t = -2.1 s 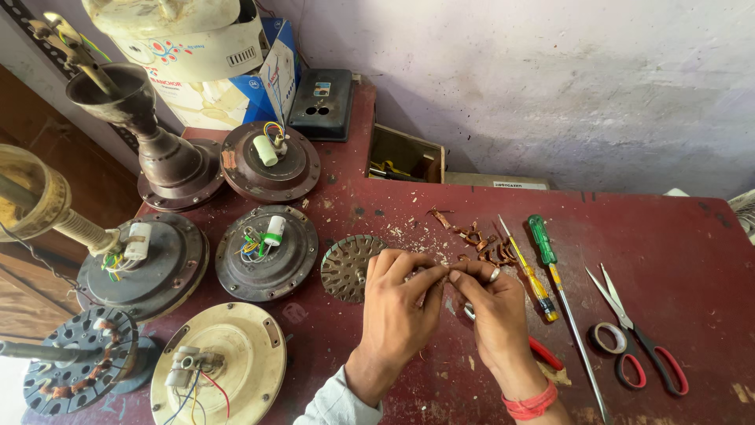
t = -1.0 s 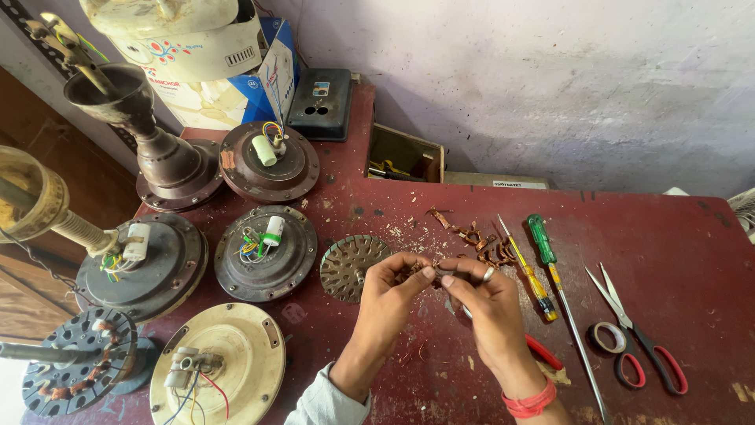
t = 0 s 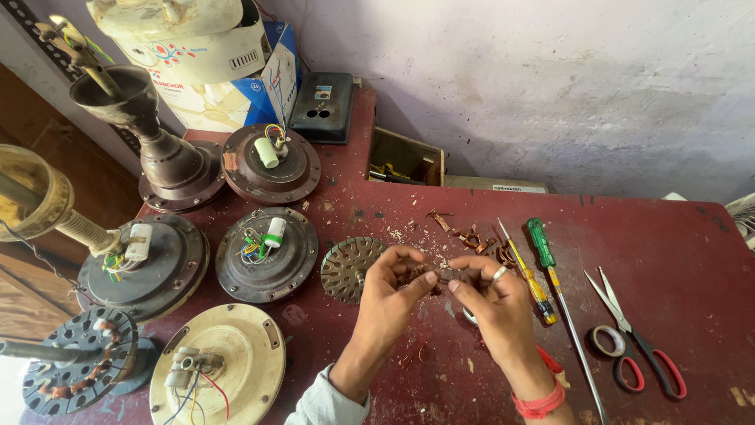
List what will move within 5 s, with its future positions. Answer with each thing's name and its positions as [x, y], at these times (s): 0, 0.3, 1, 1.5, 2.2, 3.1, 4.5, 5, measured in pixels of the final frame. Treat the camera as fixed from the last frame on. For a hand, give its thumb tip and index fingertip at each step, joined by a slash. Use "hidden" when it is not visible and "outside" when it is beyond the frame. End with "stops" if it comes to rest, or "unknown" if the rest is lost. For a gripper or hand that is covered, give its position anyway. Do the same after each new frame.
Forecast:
left hand: [433, 277]/[426, 260] [437, 282]/[421, 261] [435, 283]/[417, 270] [431, 276]/[400, 270] [433, 278]/[415, 251] [435, 280]/[421, 243] [430, 276]/[402, 264] [430, 275]/[404, 265]

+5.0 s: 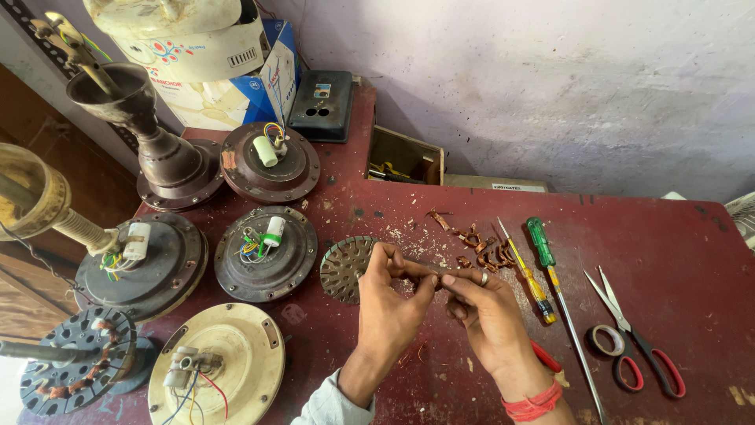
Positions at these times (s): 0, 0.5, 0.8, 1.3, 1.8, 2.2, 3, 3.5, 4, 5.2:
left hand: [430, 274]/[404, 265] [432, 274]/[405, 267] [430, 277]/[404, 269] [428, 276]/[395, 270] [424, 273]/[392, 265] [425, 274]/[393, 266] [428, 274]/[400, 265] [427, 273]/[400, 260] [429, 280]/[410, 248] [433, 284]/[420, 250]

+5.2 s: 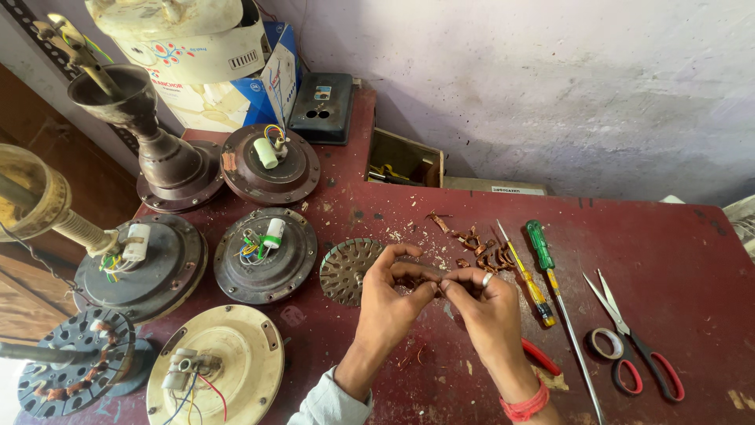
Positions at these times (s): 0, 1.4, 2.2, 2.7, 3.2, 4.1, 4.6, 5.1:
left hand: [433, 286]/[420, 252] [435, 287]/[422, 248] [423, 273]/[396, 260] [423, 276]/[396, 264] [427, 280]/[402, 264] [430, 283]/[411, 263] [431, 282]/[405, 263] [435, 284]/[405, 267]

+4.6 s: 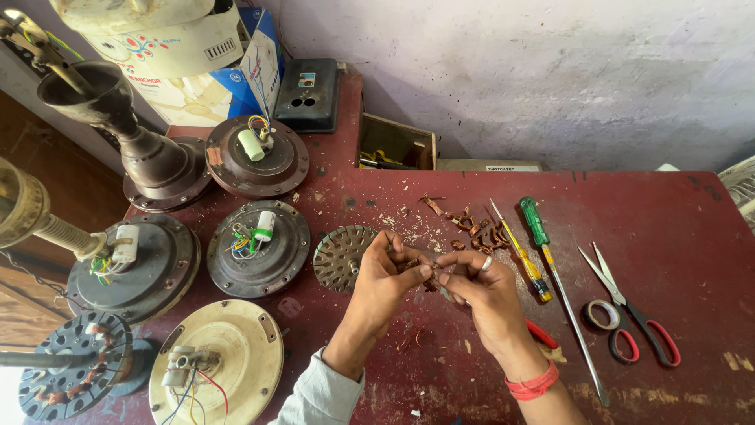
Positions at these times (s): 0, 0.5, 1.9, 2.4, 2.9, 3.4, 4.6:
small metal piece with copper winding: [433, 275] [432, 273] [427, 267] [431, 266] [428, 272] [427, 268] [431, 259]
left hand: [426, 266]/[399, 248] [430, 267]/[399, 252] [424, 259]/[394, 250] [421, 259]/[394, 248] [418, 257]/[388, 248] [418, 255]/[388, 247] [419, 264]/[408, 234]
right hand: [443, 279]/[440, 265] [444, 280]/[442, 273] [441, 280]/[439, 257] [440, 280]/[436, 262] [442, 284]/[432, 269] [439, 287]/[436, 267] [482, 294]/[475, 265]

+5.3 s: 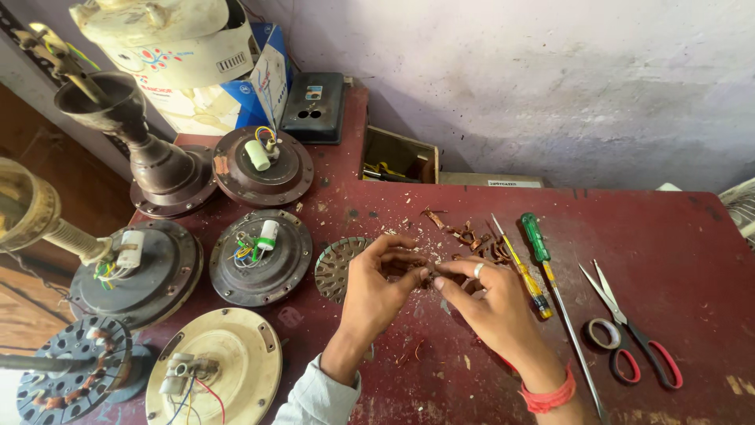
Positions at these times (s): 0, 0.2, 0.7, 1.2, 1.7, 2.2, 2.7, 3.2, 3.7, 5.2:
left hand: [424, 272]/[415, 245] [425, 275]/[416, 247] [417, 265]/[402, 240] [430, 283]/[415, 245] [426, 281]/[412, 249] [421, 275]/[406, 246] [420, 278]/[400, 256] [419, 274]/[398, 258] [419, 274]/[396, 260] [425, 272]/[409, 248]
right hand: [440, 284]/[440, 270] [440, 284]/[436, 278] [438, 282]/[435, 284] [440, 283]/[436, 276] [462, 263]/[456, 266] [445, 297]/[439, 273] [447, 299]/[436, 279] [445, 300]/[441, 278] [440, 302]/[435, 280] [462, 283]/[466, 274]

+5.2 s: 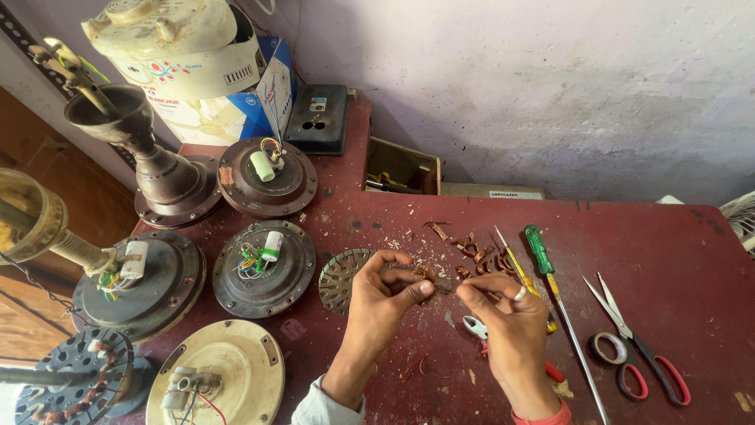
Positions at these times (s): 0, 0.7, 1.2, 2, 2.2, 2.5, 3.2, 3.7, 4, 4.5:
small metal piece with copper winding: [432, 281] [433, 279] [433, 284] [431, 295] [429, 296] [428, 297] [436, 288] [433, 289] [432, 291] [439, 286]
left hand: [429, 284]/[413, 260] [430, 286]/[424, 256] [434, 289]/[428, 254] [428, 297]/[421, 268] [428, 298]/[423, 271] [422, 285]/[417, 271] [435, 280]/[440, 280] [433, 285]/[438, 287] stops
right hand: [466, 295]/[470, 286] [448, 293]/[447, 281] [444, 296]/[442, 290] [445, 303]/[438, 304] [439, 303]/[435, 305] [439, 300]/[434, 299] [447, 292]/[440, 290] [443, 299]/[440, 292] [441, 302]/[439, 292] [447, 304]/[449, 281]

